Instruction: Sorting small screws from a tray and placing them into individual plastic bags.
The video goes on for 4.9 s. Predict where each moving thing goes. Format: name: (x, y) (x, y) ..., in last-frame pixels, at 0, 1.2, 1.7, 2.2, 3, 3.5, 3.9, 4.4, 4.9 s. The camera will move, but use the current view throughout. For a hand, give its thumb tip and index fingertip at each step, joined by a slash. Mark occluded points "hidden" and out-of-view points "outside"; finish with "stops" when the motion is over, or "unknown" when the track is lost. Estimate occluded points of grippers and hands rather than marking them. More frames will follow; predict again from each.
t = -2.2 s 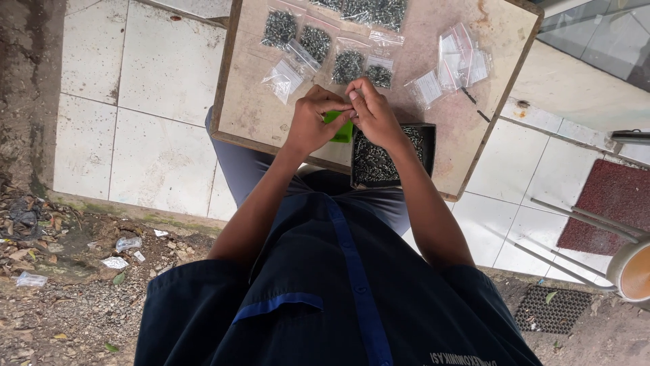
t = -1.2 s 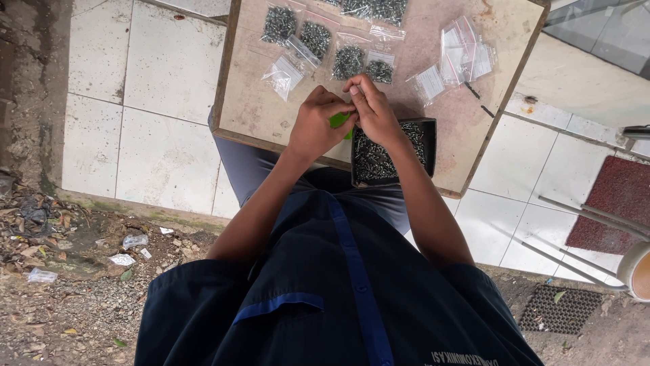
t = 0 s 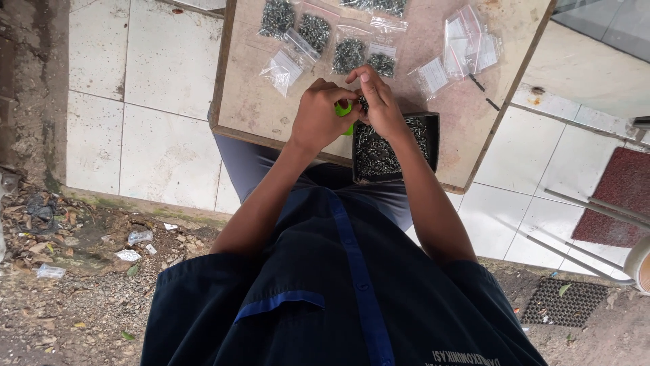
left hand: (355, 106)/(358, 102) (356, 100)/(359, 102) (336, 119)/(336, 116) (358, 102)/(363, 99) (346, 107)/(353, 100) (356, 96)/(356, 105) (360, 95)/(362, 100) (345, 107)/(345, 105) (334, 89)/(346, 82)
right hand: (364, 74)/(349, 86) (367, 73)/(347, 81) (373, 75)/(348, 81) (370, 74)/(347, 77) (374, 74)/(345, 79) (375, 79)/(351, 71) (375, 74)/(353, 70) (364, 84)/(352, 86) (374, 81)/(361, 82)

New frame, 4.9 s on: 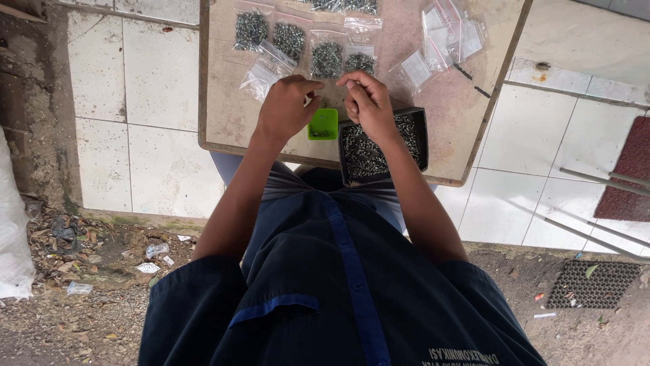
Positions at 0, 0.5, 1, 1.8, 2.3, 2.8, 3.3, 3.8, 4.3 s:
left hand: (314, 94)/(325, 85) (323, 102)/(330, 106) (331, 117)/(336, 109) (363, 124)/(363, 128) (346, 125)/(346, 124) (358, 129)/(355, 120) (358, 121)/(355, 118) (349, 127)/(347, 121) (335, 127)/(332, 124)
right hand: (351, 83)/(338, 84) (351, 82)/(338, 83) (359, 88)/(347, 86) (377, 94)/(355, 86) stops

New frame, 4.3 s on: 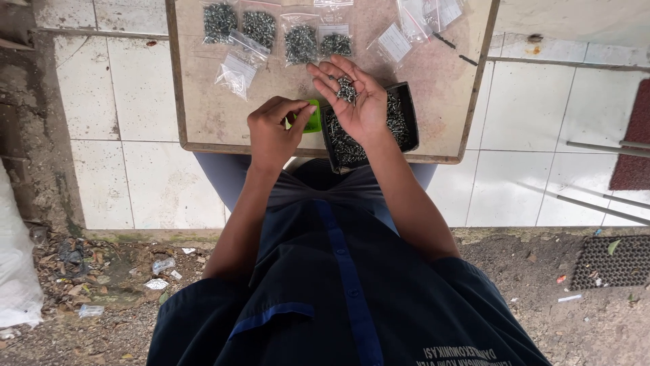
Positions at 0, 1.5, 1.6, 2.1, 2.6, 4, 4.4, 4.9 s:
left hand: (313, 108)/(310, 105) (346, 95)/(344, 98) (349, 96)/(346, 97) (303, 114)/(302, 110) (342, 103)/(338, 99) (343, 104)/(342, 89) (338, 99)/(336, 93) (341, 106)/(339, 97)

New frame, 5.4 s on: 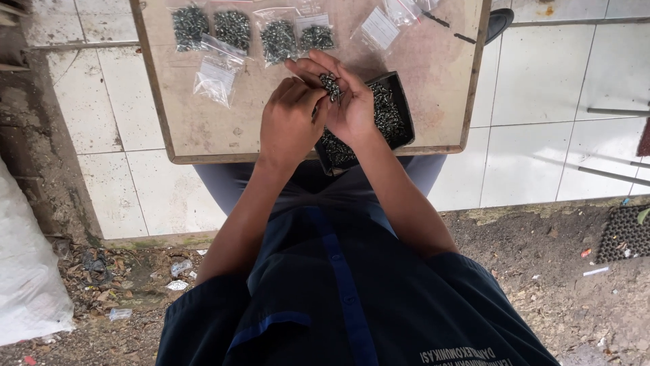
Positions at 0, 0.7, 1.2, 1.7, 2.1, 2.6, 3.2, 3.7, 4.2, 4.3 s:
left hand: (323, 96)/(321, 98) (310, 99)/(313, 101) (309, 101)/(308, 96) (318, 96)/(318, 103) (324, 99)/(316, 101) (295, 104)/(288, 110) (321, 94)/(321, 95) (303, 102)/(304, 96) (309, 102)/(312, 99) (314, 100)/(316, 100)

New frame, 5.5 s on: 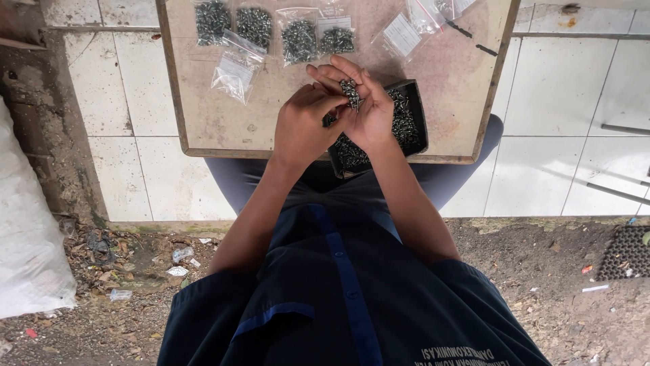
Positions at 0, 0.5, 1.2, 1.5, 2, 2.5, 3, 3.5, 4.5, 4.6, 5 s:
left hand: (345, 106)/(347, 105) (303, 114)/(305, 114) (342, 116)/(341, 119) (347, 115)/(346, 117) (348, 118)/(347, 113) (302, 117)/(302, 122) (352, 120)/(351, 122) (341, 123)/(340, 118) (344, 113)/(345, 114) (336, 115)/(338, 113) (298, 117)/(303, 120)

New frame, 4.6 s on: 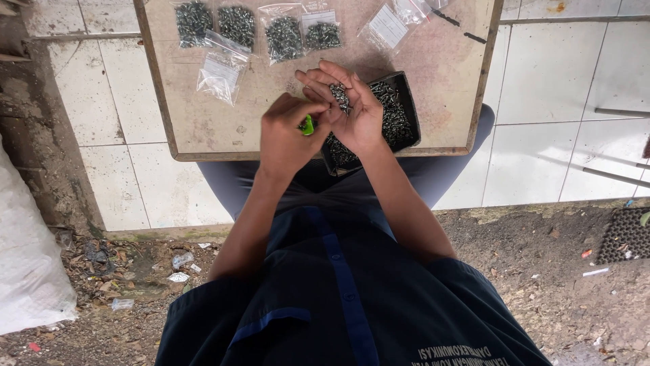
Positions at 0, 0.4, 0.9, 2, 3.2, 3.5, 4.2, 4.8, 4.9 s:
left hand: (325, 112)/(326, 111) (287, 117)/(291, 119) (340, 105)/(343, 114) (343, 117)/(340, 118) (299, 128)/(302, 124) (295, 119)/(291, 116) (339, 112)/(345, 111) (325, 114)/(321, 118) (342, 115)/(336, 117)

